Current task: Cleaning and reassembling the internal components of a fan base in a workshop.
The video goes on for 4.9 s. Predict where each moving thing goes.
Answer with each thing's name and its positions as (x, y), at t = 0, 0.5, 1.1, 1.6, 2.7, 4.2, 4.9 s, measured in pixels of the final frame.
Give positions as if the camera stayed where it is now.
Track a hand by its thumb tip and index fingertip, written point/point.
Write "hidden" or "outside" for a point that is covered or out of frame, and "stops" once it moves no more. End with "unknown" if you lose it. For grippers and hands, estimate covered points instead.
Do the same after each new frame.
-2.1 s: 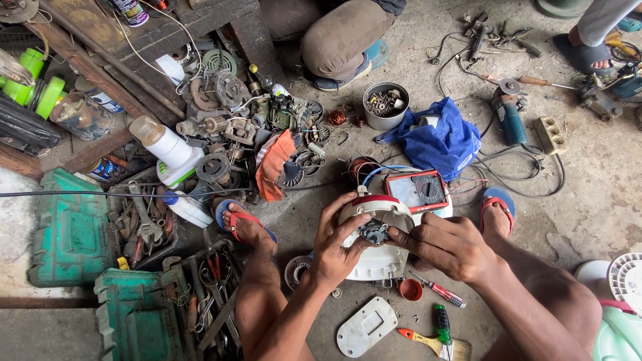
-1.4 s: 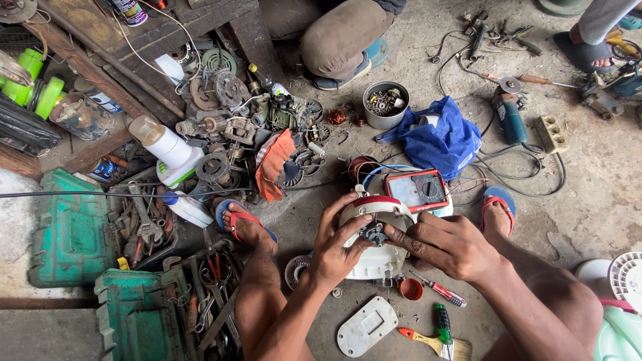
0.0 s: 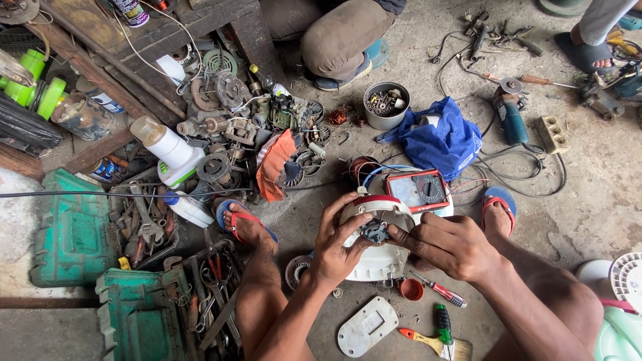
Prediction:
white plastic fan base housing: (376, 239) (376, 239) (377, 238) (373, 244) (326, 196) (346, 176) (331, 186)
blue-gray wired rotary switch: (375, 233) (376, 232) (376, 230) (377, 212) (373, 226) (386, 230) (356, 198)
left hand: (378, 238)/(371, 214) (379, 238)/(372, 214) (379, 236)/(372, 212) (374, 217)/(363, 191) (291, 174)/(275, 163) (371, 197)/(358, 198) (339, 185)/(333, 177)
right hand: (414, 264)/(387, 231) (414, 267)/(386, 230) (413, 270)/(387, 229) (392, 230)/(387, 212) (387, 240)/(385, 222) (363, 227)/(375, 217) (419, 296)/(422, 288)

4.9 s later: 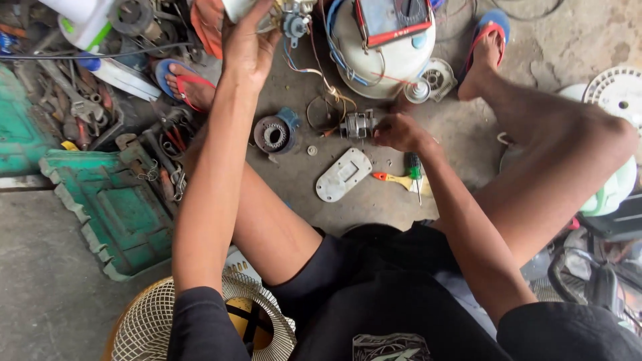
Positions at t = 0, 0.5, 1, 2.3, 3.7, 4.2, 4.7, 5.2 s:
white plastic fan base housing: (256, 8) (264, 9) outside outside (305, 58) (306, 62) (307, 73) (291, 14)
yellow paintbrush with orange tip: (404, 182) (402, 171) (398, 171) (392, 159) (395, 91) (417, 27) outside outside
blue-gray wired rotary switch: (294, 25) (300, 44) (300, 37) (315, 85) hidden hidden hidden hidden
left hand: (266, 4)/outside (271, 12)/outside (272, 17)/(260, 6) (290, 48)/(261, 27) (289, 81)/(281, 46) (280, 91)/(293, 53) (278, 86)/(282, 54) (289, 53)/(271, 43)
right hand: (379, 143)/(382, 135) (378, 170)/(379, 162) (378, 165)/(376, 159) (382, 107)/(380, 115) (382, 55)/(376, 46) outside outside/(391, 6) outside

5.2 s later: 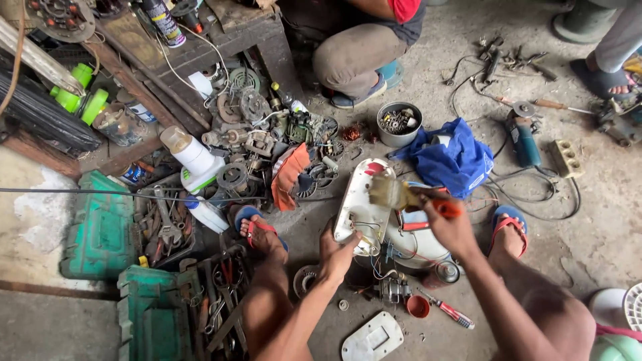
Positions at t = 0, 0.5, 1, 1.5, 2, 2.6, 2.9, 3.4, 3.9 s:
yellow paintbrush with orange tip: (412, 199) (392, 223) (389, 235) (399, 233) (412, 224) (432, 200) (420, 211) (395, 220) (390, 222)
left hand: (361, 231)/(347, 221) (347, 222)/(344, 216) (332, 219)/(324, 203) (329, 221)/(326, 206) (332, 221)/(329, 205) (334, 221)/(331, 205) (336, 220)/(331, 205) (340, 221)/(336, 207) (334, 220)/(328, 204)
right hand: (424, 205)/(416, 196) (412, 217)/(399, 211) (408, 226)/(392, 224) (420, 226)/(406, 225) (428, 224)/(418, 219) (442, 201)/(436, 202) (429, 210)/(422, 211) (400, 224)/(395, 228) (399, 226)/(388, 220)

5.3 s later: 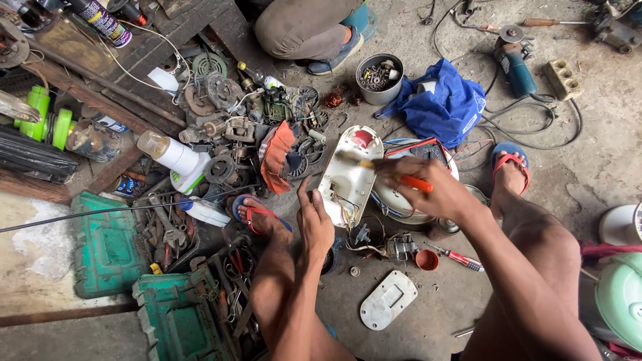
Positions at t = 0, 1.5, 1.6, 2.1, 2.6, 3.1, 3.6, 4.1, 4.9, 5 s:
white plastic fan base housing: (350, 176) (350, 185) (349, 185) (340, 186) (348, 185) (344, 182) (348, 181) (347, 176) (357, 215) (354, 225)
yellow paintbrush with orange tip: (386, 172) (371, 171) (371, 175) (405, 174) (388, 185) (378, 196) (383, 188) (407, 195) (395, 214) (390, 217)
blue-gray wired rotary switch: hidden (367, 240) hidden hidden hidden hidden (346, 236) (361, 236) (411, 256) (410, 259)
left hand: (314, 194)/(308, 177) (328, 197)/(326, 183) (325, 197)/(320, 183) (317, 197)/(307, 186) (322, 195)/(306, 185) (322, 197)/(312, 185) (321, 197)/(316, 184) (313, 195)/(311, 187) (316, 188)/(334, 186) (313, 189)/(334, 187)
right hand: (384, 185)/(382, 186) (372, 191)/(361, 183) (375, 196)/(364, 190) (405, 180)/(401, 178) (391, 198)/(385, 193) (411, 219)/(373, 217) (399, 205)/(392, 206) (381, 177)/(385, 179) (370, 207)/(388, 217) (364, 212)/(382, 221)

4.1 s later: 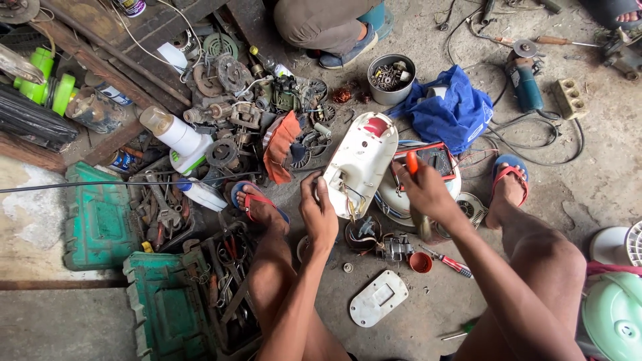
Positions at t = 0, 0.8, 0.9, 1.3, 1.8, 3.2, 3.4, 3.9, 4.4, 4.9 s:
white plastic fan base housing: (359, 165) (365, 206) (361, 216) (360, 215) (364, 215) (361, 213) (354, 205) (355, 204) (355, 198) (354, 198)
yellow paintbrush with orange tip: (417, 191) (404, 208) (399, 211) (438, 173) (424, 155) (379, 187) (402, 172) (398, 215) (391, 225) (390, 220)
blue-gray wired rotary switch: (368, 228) (416, 251) (415, 254) (406, 243) (409, 242) hidden hidden hidden hidden hidden
left hand: (323, 182)/(321, 173) (326, 175)/(343, 175) (323, 176)/(343, 176) (333, 175)/(348, 178) (343, 175)/(355, 180) (349, 176)/(341, 170) (348, 171)/(339, 166) (380, 182)/(363, 165) (372, 177)/(363, 158) (371, 177)/(361, 162)
right hand: (394, 170)/(396, 173) (379, 199)/(396, 210) (373, 203)/(390, 214) (450, 131)/(433, 147) (456, 126)/(437, 134) (363, 192)/(365, 180) (369, 175)/(378, 156) (364, 202)/(372, 191) (371, 209)/(375, 198) (369, 216)/(373, 208)

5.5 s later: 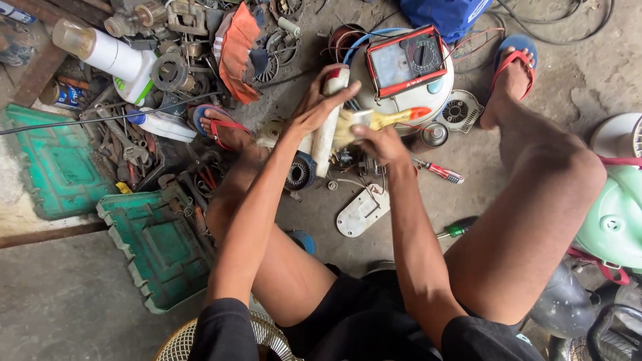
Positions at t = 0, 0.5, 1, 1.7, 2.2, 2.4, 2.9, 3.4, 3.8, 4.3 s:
white plastic fan base housing: (327, 120) (323, 116) (323, 114) (326, 112) (323, 100) (321, 112) (322, 117) (319, 111) (324, 108) (332, 117)
yellow paintbrush with orange tip: (379, 120) (368, 138) (360, 138) (381, 117) (377, 121) (357, 130) (358, 128) (364, 130) (387, 125) (395, 101)
left hand: (355, 91)/(349, 69) (346, 91)/(341, 60) (347, 94)/(341, 61) (346, 92)/(341, 57) (340, 78)/(335, 46) (344, 80)/(334, 51) (346, 84)/(339, 55) (340, 78)/(333, 47) (332, 70)/(327, 42) (348, 76)/(342, 52)
right hand: (356, 125)/(353, 114) (342, 152)/(343, 147) (340, 156)/(343, 145) (345, 117)/(347, 98) (343, 131)/(348, 121) (338, 140)/(343, 131) (337, 144)/(334, 131) (336, 150)/(344, 131) (347, 127)/(364, 115) (354, 100)/(367, 81)

